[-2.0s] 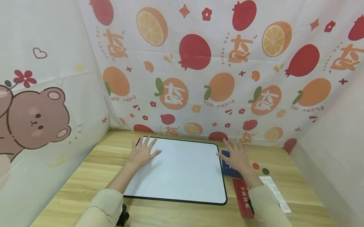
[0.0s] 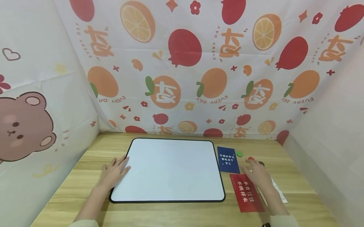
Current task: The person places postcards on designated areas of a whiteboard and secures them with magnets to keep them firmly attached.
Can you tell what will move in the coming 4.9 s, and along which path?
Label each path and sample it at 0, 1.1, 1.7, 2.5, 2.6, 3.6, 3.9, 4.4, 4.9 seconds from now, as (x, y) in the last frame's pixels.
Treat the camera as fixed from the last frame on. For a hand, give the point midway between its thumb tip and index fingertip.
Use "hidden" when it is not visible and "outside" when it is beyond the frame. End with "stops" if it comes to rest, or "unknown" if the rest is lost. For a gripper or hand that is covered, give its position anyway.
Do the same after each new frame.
right hand: (236, 164) (242, 183) (243, 186) (240, 190) (240, 190) (246, 186) (248, 184) stops

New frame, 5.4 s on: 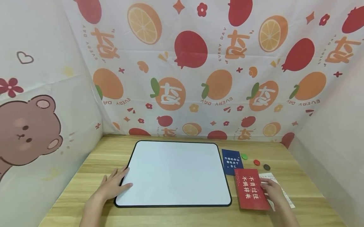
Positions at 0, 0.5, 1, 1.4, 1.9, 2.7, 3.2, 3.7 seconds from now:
red postcard with white text: (251, 189) (248, 183) (243, 181) (240, 179) (238, 178) (233, 175) (231, 174) (226, 171)
right hand: (252, 182) (250, 177) (245, 175) (242, 173) (240, 173) (235, 171) (232, 169) (228, 166)

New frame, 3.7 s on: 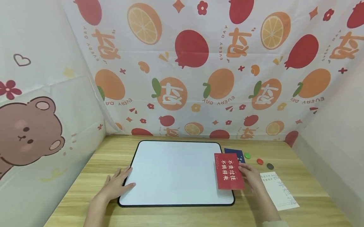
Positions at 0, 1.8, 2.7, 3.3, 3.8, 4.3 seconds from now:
red postcard with white text: (229, 171) (215, 164) (212, 159) (210, 157) (206, 160) (203, 163)
right hand: (230, 166) (216, 159) (213, 155) (210, 154) (207, 156) (203, 158)

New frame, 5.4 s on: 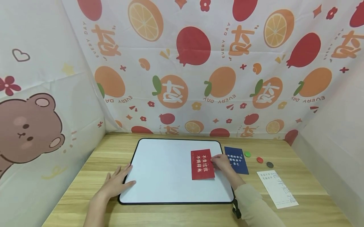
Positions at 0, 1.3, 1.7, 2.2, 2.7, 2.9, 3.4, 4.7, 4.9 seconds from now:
right hand: (202, 160) (202, 162) (202, 162) (203, 161) (204, 160) (206, 159) (214, 156) (257, 160) (259, 162)

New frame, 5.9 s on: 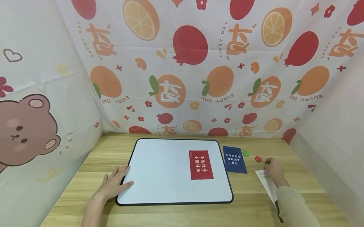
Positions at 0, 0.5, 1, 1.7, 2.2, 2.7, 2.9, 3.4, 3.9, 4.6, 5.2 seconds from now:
black round magnet: (268, 162) (270, 160) (262, 156) (253, 156) (246, 154) (241, 154) (238, 154) (233, 153) (228, 152) (222, 150) (216, 149)
right hand: (260, 164) (260, 163) (251, 158) (242, 157) (234, 155) (229, 154) (227, 154) (221, 153) (216, 152) (210, 150) (204, 150)

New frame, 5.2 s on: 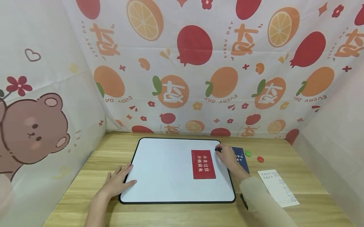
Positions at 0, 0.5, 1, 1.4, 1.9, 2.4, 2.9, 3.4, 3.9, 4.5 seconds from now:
black round magnet: (218, 149) (211, 150) (209, 152) stops
right hand: (206, 150) (199, 151) (197, 153) (197, 153) (198, 153) (197, 153) (204, 150) (224, 152) (232, 158) (234, 164)

